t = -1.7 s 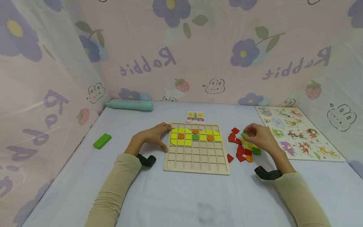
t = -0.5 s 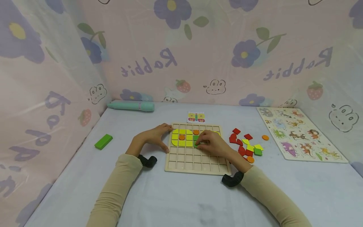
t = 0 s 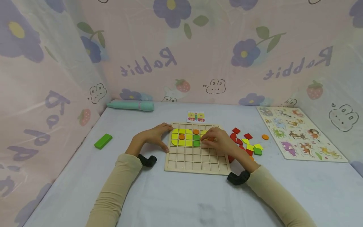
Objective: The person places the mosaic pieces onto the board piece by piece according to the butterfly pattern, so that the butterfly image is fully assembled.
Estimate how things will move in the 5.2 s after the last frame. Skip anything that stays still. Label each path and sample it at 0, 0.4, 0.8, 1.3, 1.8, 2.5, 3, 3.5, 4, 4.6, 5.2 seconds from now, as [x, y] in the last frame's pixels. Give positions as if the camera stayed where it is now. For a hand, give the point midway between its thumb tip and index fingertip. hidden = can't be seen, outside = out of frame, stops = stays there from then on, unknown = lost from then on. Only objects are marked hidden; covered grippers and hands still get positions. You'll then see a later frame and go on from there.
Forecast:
yellow square tile: [258, 146] [258, 146] [258, 146] [258, 146] [258, 146] [229, 141] [206, 145] stops
right hand: [204, 143] [235, 141] [253, 139] [262, 143] [262, 148] [233, 143] [208, 147] [207, 147] [233, 142] [252, 148] [249, 144]

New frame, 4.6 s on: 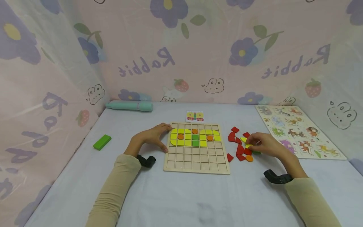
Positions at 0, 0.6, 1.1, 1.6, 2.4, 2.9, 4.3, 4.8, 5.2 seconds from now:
yellow square tile: [248, 146] [247, 141] [215, 144] [210, 145] stops
yellow quarter-circle tile: [243, 139] [243, 139] [243, 139] [243, 139] [244, 139] [242, 138] [219, 144] stops
right hand: [250, 147] [248, 143] [216, 147] [211, 147] [239, 133] [244, 140] [219, 146] stops

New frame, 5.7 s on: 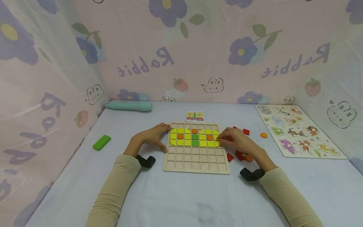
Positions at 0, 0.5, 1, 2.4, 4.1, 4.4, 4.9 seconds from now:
red quarter-circle tile: [232, 134] [232, 134] [233, 133] [171, 150] stops
red square tile: [231, 138] [231, 138] [231, 138] [231, 138] [231, 138] [230, 138] [217, 137]
right hand: [221, 141] [237, 134] [236, 136] [172, 151] [228, 136] [231, 139] [217, 138]

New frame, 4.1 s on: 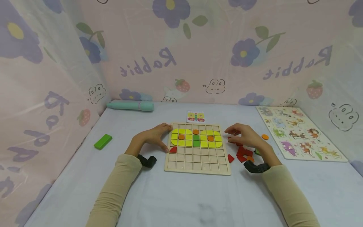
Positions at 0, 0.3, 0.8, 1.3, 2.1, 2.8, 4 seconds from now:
red square tile: [231, 139] [231, 139] [218, 137] [184, 149] [180, 150] stops
red square tile: [236, 130] [236, 130] [236, 130] [236, 130] [236, 130] hidden [191, 147]
right hand: [229, 137] [232, 140] [218, 139] [185, 152] [182, 151] [233, 127] [193, 148]

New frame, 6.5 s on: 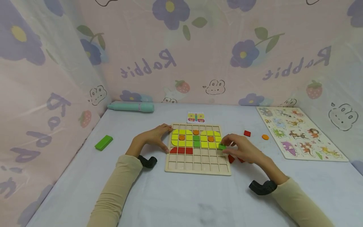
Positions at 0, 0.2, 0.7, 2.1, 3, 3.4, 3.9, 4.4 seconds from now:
green square tile: [222, 147] [206, 149] [197, 151] stops
red square tile: [247, 134] [247, 134] [247, 134] [247, 133] [208, 147] [205, 151] stops
right hand: [225, 150] [209, 153] [199, 155] [247, 134] [210, 149] [205, 155] [218, 149] [249, 152]

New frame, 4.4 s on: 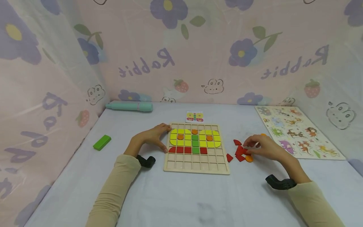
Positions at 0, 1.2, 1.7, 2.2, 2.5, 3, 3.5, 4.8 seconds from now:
red square tile: [247, 151] [213, 151] stops
red quarter-circle tile: [237, 143] [237, 143] [237, 143] [237, 141] [237, 141] [222, 145] [219, 152] [219, 151]
right hand: [247, 151] [214, 154] [212, 155] [233, 140] [237, 143] [222, 149] [219, 153] [242, 150]

